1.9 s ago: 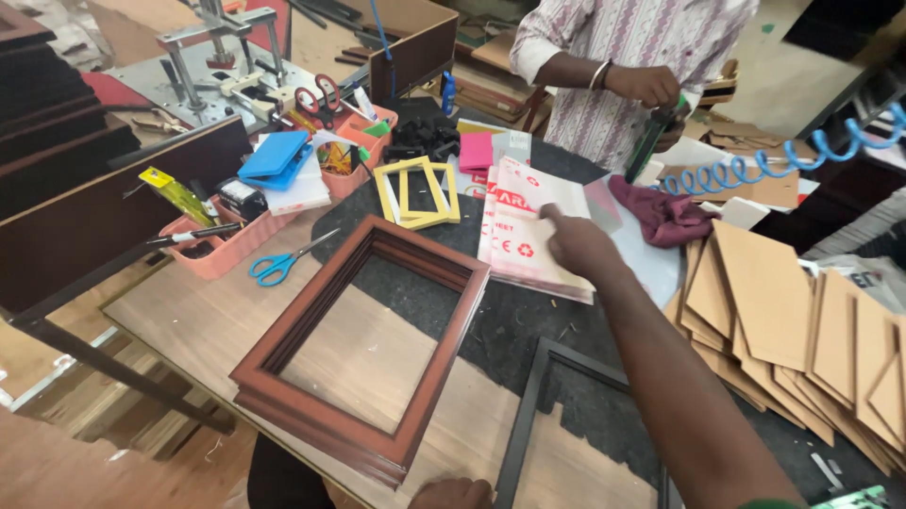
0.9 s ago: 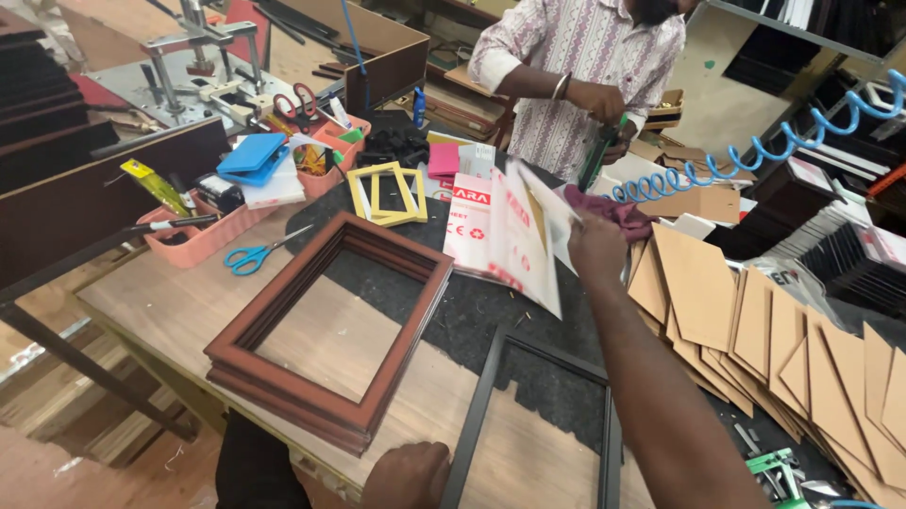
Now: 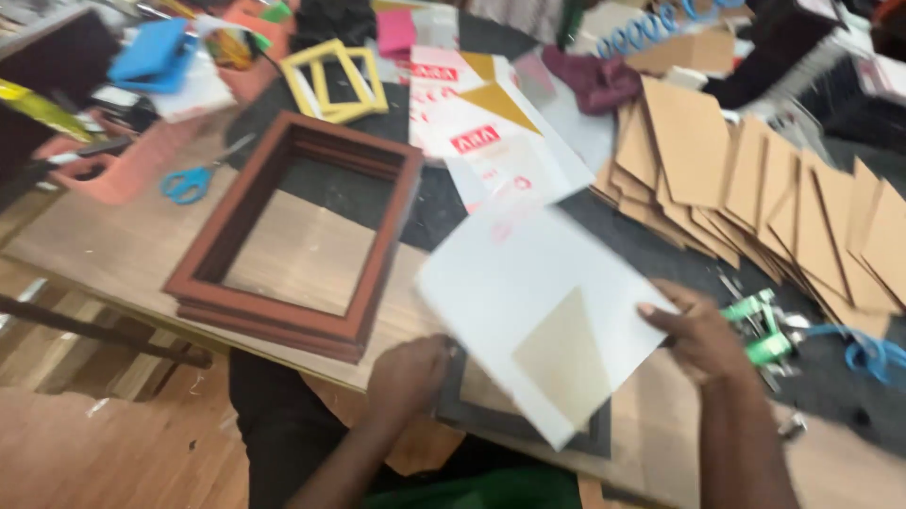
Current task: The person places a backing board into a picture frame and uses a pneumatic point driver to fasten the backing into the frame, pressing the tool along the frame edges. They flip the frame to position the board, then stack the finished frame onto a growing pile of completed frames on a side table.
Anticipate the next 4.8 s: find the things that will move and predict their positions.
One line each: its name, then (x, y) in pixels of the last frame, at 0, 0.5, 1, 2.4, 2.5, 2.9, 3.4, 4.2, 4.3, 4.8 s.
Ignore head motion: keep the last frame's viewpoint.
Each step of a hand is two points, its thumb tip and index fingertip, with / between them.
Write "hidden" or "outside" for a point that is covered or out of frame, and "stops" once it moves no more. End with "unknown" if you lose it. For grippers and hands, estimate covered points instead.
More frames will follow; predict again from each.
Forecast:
black picture frame: (527, 370) (540, 339) (541, 337) stops
film-covered acrylic sheet: (545, 314) (593, 338) (551, 330) (550, 315) (550, 315) (550, 315) hidden hidden hidden hidden
brown backing board with hangers: (687, 144) (687, 144) (687, 144) (696, 142) (698, 134) (622, 292) (549, 329) stops
green pneumatic point driver: (757, 329) (757, 329) (757, 329) (757, 329) (757, 329) (757, 329) (757, 329) (746, 345) (745, 346) (748, 356)
left hand: (444, 352)/(443, 346) (469, 359)/(461, 331) (468, 360)/(460, 324) (469, 351)/(464, 324) (472, 351)/(465, 329) (474, 349)/(465, 327) (471, 350)/(464, 327) (493, 397)/(468, 345) stops
right hand: (643, 307)/(639, 287) (642, 377)/(665, 342) (588, 369)/(608, 333) (667, 178)/(670, 183) (702, 173)/(704, 179) (703, 367)/(690, 332) (611, 376)/(611, 354) (741, 340)/(781, 352) (740, 340)/(791, 357) (740, 360)/(748, 341)

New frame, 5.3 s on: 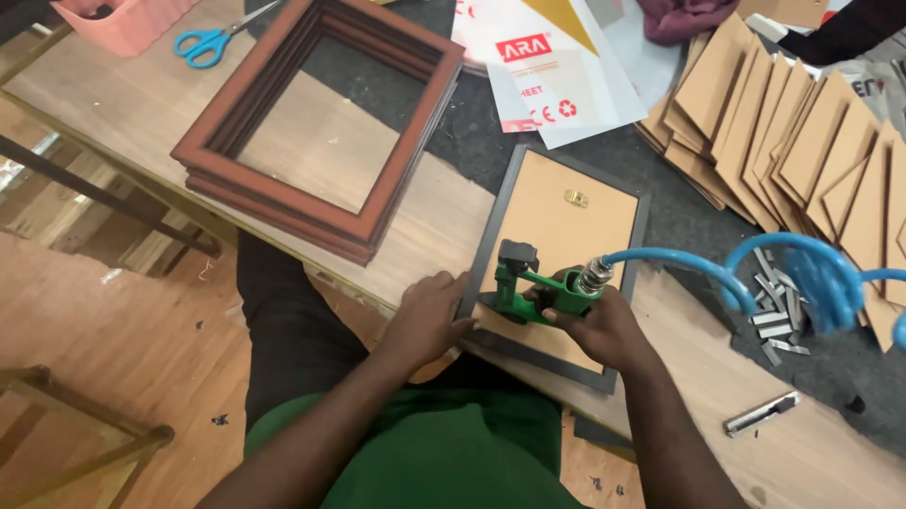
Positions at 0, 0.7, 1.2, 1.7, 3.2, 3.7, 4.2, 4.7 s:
black picture frame: (556, 266) (548, 258) (565, 249) (570, 279) (583, 288) (591, 298) (610, 349) (587, 252)
brown backing board with hangers: (558, 262) (558, 262) (568, 252) (570, 279) (583, 291) (587, 297) (609, 345) (589, 252)
green pneumatic point driver: (541, 287) (562, 177) (557, 132) (590, 250) (575, 174) (687, 310) (903, 440) (860, 363)
left hand: (474, 328)/(468, 271) (472, 323)/(461, 268) (507, 364)/(491, 323) (511, 348)/(515, 338) (473, 300)/(471, 294) (552, 247)/(549, 227) (602, 265)/(579, 237) (525, 236)/(496, 246)
right hand: (545, 317)/(544, 289) (566, 214)/(566, 192) (557, 172)/(558, 146) (588, 293)/(586, 268) (575, 206)/(585, 180) (650, 326)/(666, 304) (815, 434)/(854, 428) (798, 369)/(835, 358)

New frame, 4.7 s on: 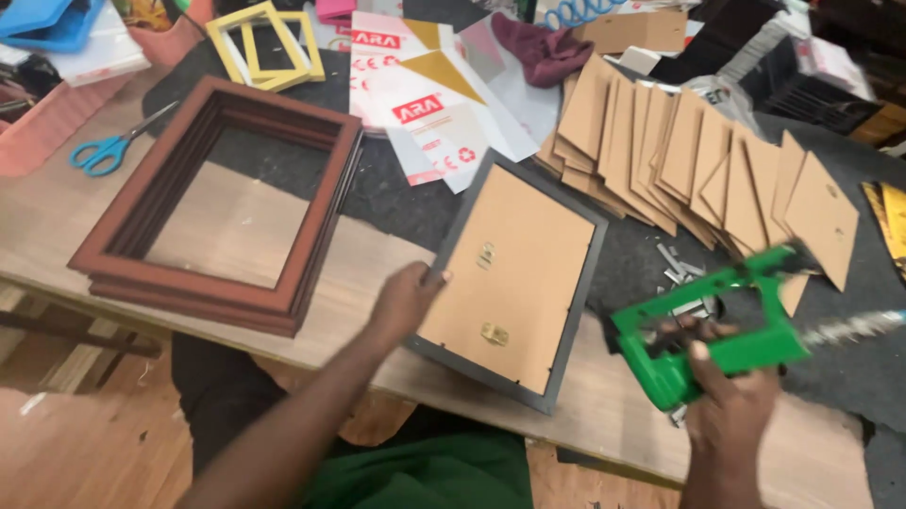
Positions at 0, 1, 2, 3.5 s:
black picture frame: (510, 279) (515, 303) (521, 308) (520, 324)
brown backing board with hangers: (510, 279) (516, 304) (525, 312) (522, 325)
green pneumatic point driver: (708, 332) (521, 269) (510, 249) (577, 254)
left hand: (449, 276)/(426, 289) (415, 346)/(425, 330) (515, 434)/(513, 416) (409, 332)/(410, 314)
right hand: (701, 348)/(727, 332) (519, 294)/(523, 272) (509, 267)/(511, 244) (569, 274)/(582, 248)

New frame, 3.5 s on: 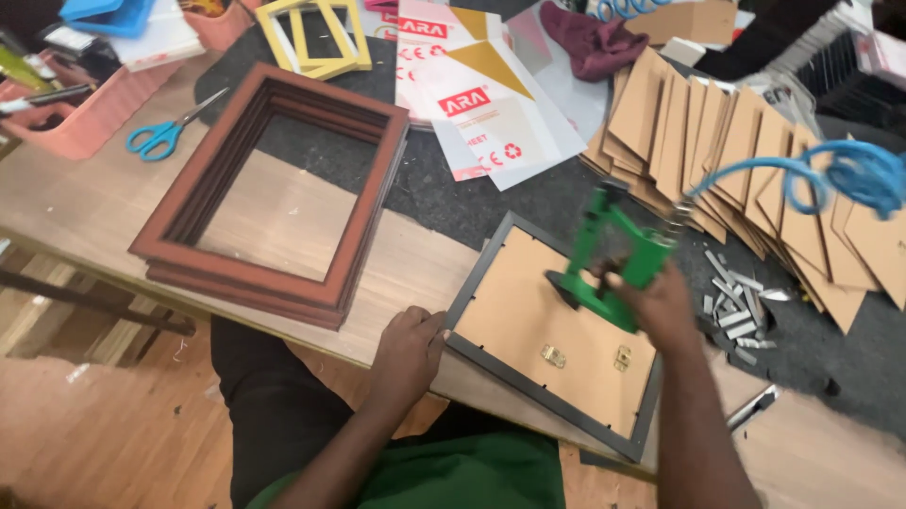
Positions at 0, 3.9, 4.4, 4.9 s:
green pneumatic point driver: (616, 259) (749, 385) stops
brown picture frame with black back: (275, 180) (275, 180) (251, 164) (406, 93)
left hand: (444, 336)/(445, 318) (587, 459)/(608, 457) (331, 269)/(300, 269) (280, 275)/(324, 225)
right hand: (611, 281)/(625, 254) (807, 466)/(811, 459) unknown

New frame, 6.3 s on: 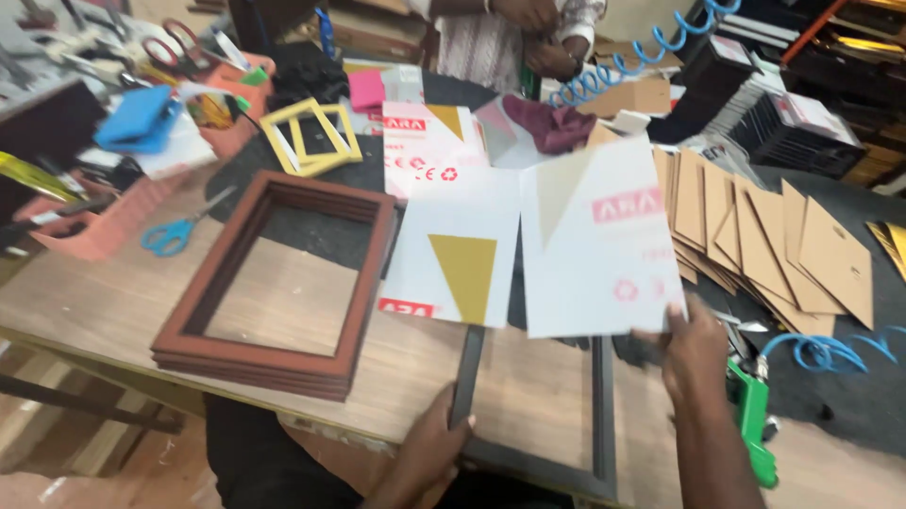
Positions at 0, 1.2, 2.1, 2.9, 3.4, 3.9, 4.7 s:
brown picture frame with black back: (538, 382) (547, 388) (545, 365) (544, 369) (528, 361) (544, 359) (544, 359)
film-covered acrylic sheet with red logo: (600, 238) (726, 408) (546, 366) (547, 283) stops
film-covered acrylic sheet with gold patch: (453, 247) (404, 212) (421, 167) stops
brown backing board with hangers: (651, 203) (651, 203) (651, 203) (667, 180) (610, 306) (557, 356) (549, 371)
left hand: (473, 417)/(465, 383) (333, 244)/(341, 231) (471, 392)/(473, 365) (455, 389)/(450, 358) (448, 386)/(446, 358) (490, 400)/(473, 346) (488, 382)/(479, 342)
right hand: (670, 303)/(660, 288) (773, 453)/(760, 419) (590, 423)/(603, 389) (633, 247)/(638, 239) (596, 355)/(602, 332) (573, 393)/(601, 360) (548, 454)/(547, 413)

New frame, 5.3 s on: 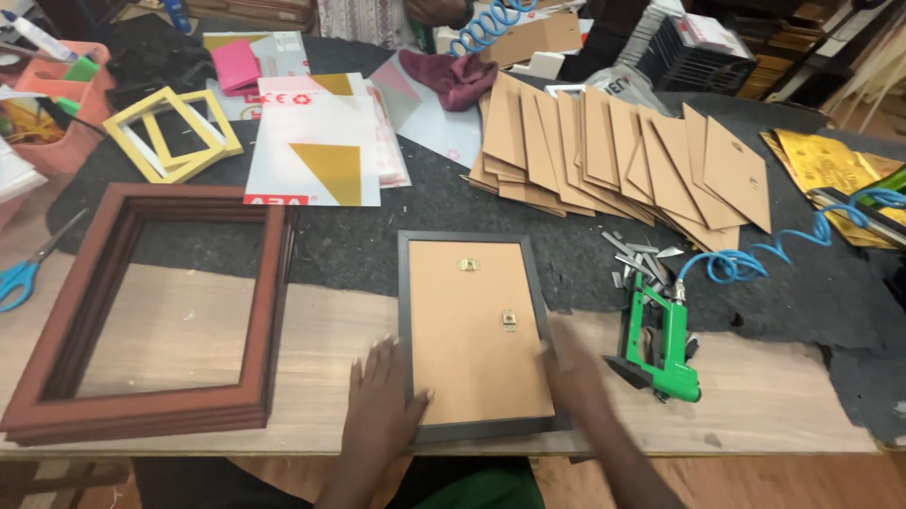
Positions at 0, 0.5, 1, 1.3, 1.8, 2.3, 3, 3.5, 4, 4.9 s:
green pneumatic point driver: (657, 344) (677, 344) (502, 349) (460, 339) (471, 269) (478, 204) (478, 319) (474, 300) (482, 242) (677, 324)
brown picture frame with black back: (476, 334) (485, 321) (485, 331) (488, 330) (488, 331) (488, 323) (509, 341) (509, 343) (508, 344) (524, 367)
brown backing board with hangers: (476, 332) (476, 332) (476, 332) (476, 332) (476, 332) (476, 332) (508, 346) (510, 343) (510, 343) (523, 368)
left hand: (429, 392)/(396, 339) (420, 391)/(403, 347) (417, 387)/(408, 340) (414, 384)/(406, 344) (415, 383)/(411, 340) (416, 384)/(414, 340) (526, 471)/(531, 453) (404, 349)/(401, 338) (400, 351)/(400, 336) (517, 306)/(514, 275)
right hand: (548, 351)/(552, 321) (688, 336)/(684, 338) (514, 376)/(521, 340) (476, 367)/(477, 335) (484, 291)/(488, 254) (487, 222)/(497, 179) (495, 338)/(491, 301) (488, 323)/(484, 297) (495, 260)/(506, 225) (671, 342)/(707, 308)

